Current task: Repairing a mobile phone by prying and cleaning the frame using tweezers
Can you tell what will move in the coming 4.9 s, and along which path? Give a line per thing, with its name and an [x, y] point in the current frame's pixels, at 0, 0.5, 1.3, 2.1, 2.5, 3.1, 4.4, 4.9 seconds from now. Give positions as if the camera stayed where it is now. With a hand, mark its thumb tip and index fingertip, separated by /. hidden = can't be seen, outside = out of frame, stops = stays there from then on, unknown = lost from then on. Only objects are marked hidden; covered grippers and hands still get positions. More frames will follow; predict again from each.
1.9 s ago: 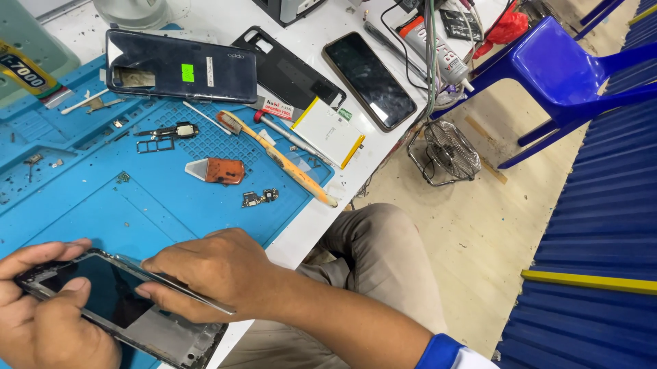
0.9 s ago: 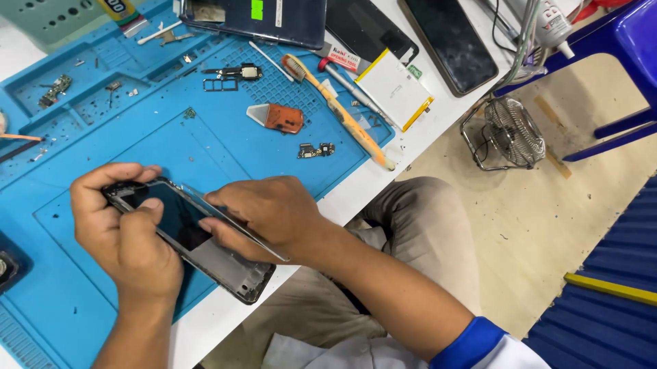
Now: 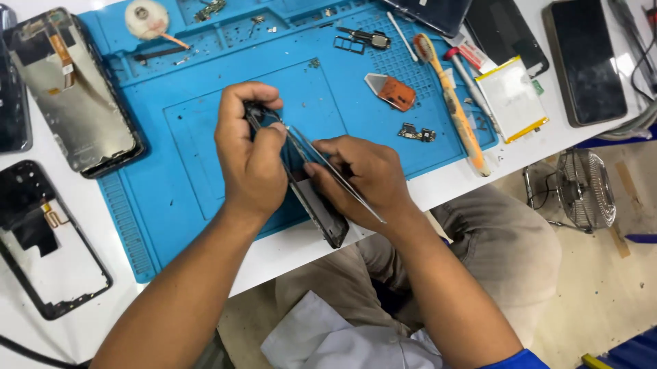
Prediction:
right hand: [312, 164]/[312, 147] [314, 156]/[313, 147] [313, 155]/[313, 146] [309, 155]/[310, 149] [302, 149]/[301, 146] [305, 149]/[303, 146] [306, 143]/[305, 144] [304, 141]/[303, 141]

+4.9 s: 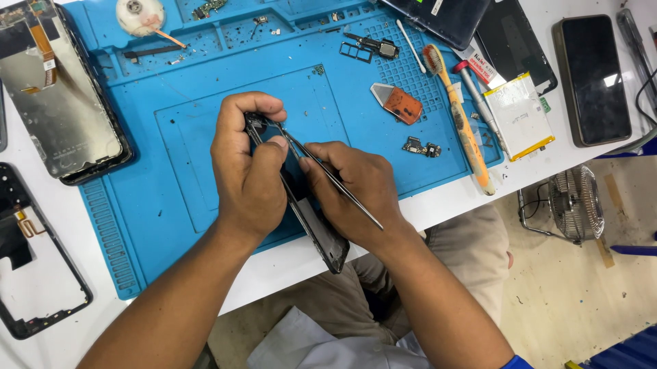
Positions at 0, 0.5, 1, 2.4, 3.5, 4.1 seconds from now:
black and silver phone midframe: [298, 194] [298, 190] [284, 190] [300, 196] stops
slim metal tweezers: [334, 179] [325, 178] [330, 175] [352, 188] [338, 183] [391, 192]
right hand: [306, 155]/[305, 153] [299, 154]/[301, 150] [316, 161]/[312, 162] [322, 165]/[317, 161] [311, 161]/[309, 151] [352, 164]/[343, 162]

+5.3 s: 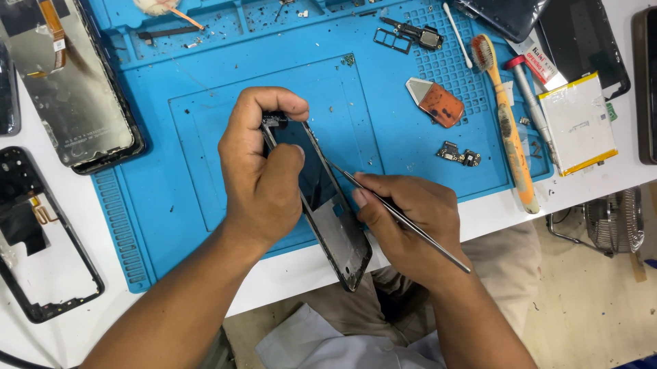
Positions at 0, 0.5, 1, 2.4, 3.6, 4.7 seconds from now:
slim metal tweezers: [400, 217] [400, 217] [398, 216] [392, 218] [387, 214] [390, 221]
right hand: [359, 195]/[357, 182] [358, 196]/[355, 180] [355, 196]/[353, 177] [351, 198]/[346, 178] [352, 191]/[344, 174] [348, 199]/[341, 180]

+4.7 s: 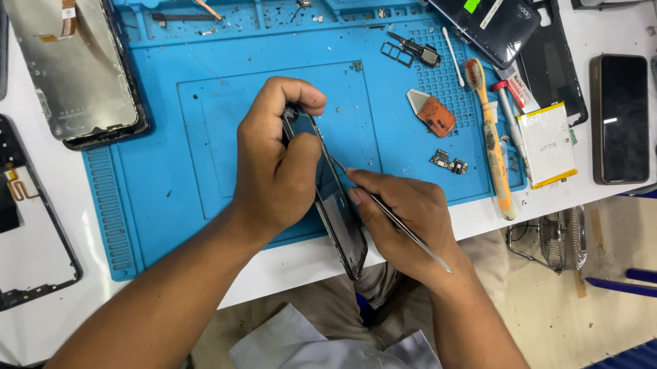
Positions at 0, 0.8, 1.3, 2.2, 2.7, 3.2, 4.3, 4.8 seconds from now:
black and silver phone midframe: [325, 193] [325, 192] [324, 194] [194, 185] [244, 199] [300, 243] [363, 204] [366, 242]
slim metal tweezers: [393, 215] [362, 178] [425, 230] [529, 287] [497, 282] [387, 258] [489, 251] [460, 263]
left hand: [301, 137]/[319, 106] [300, 139]/[318, 107] [295, 138]/[315, 105] [180, 84]/[197, 17] [245, 111]/[272, 57] [341, 143]/[376, 116] [398, 237]/[396, 134] [397, 257]/[394, 200]
right hand: [354, 192]/[349, 174] [333, 157]/[323, 135] [381, 204]/[367, 193] [518, 273]/[512, 240] [473, 259]/[441, 247] [352, 234]/[344, 257] [450, 231]/[449, 225] [413, 224]/[423, 229]

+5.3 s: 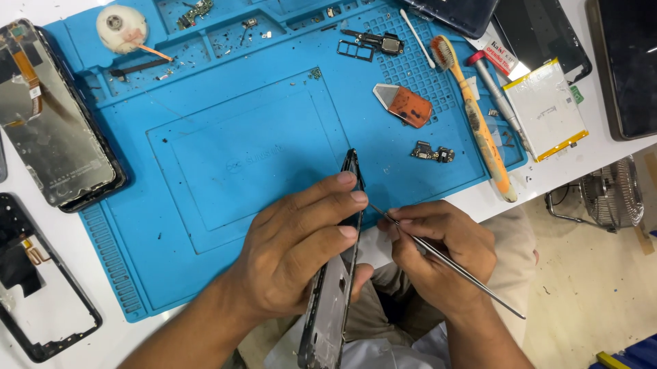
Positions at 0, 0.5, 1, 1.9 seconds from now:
black and silver phone midframe: [335, 263] [286, 221] [303, 241] [285, 245]
slim metal tweezers: [447, 261] [424, 265] [422, 273] [426, 302]
left hand: [373, 272]/[349, 230] [342, 245]/[296, 159] [355, 254]/[324, 184] [338, 264]/[310, 175]
right hand: [393, 222]/[404, 229] [383, 229]/[392, 230] [382, 230]/[390, 233] [380, 257]/[386, 262]

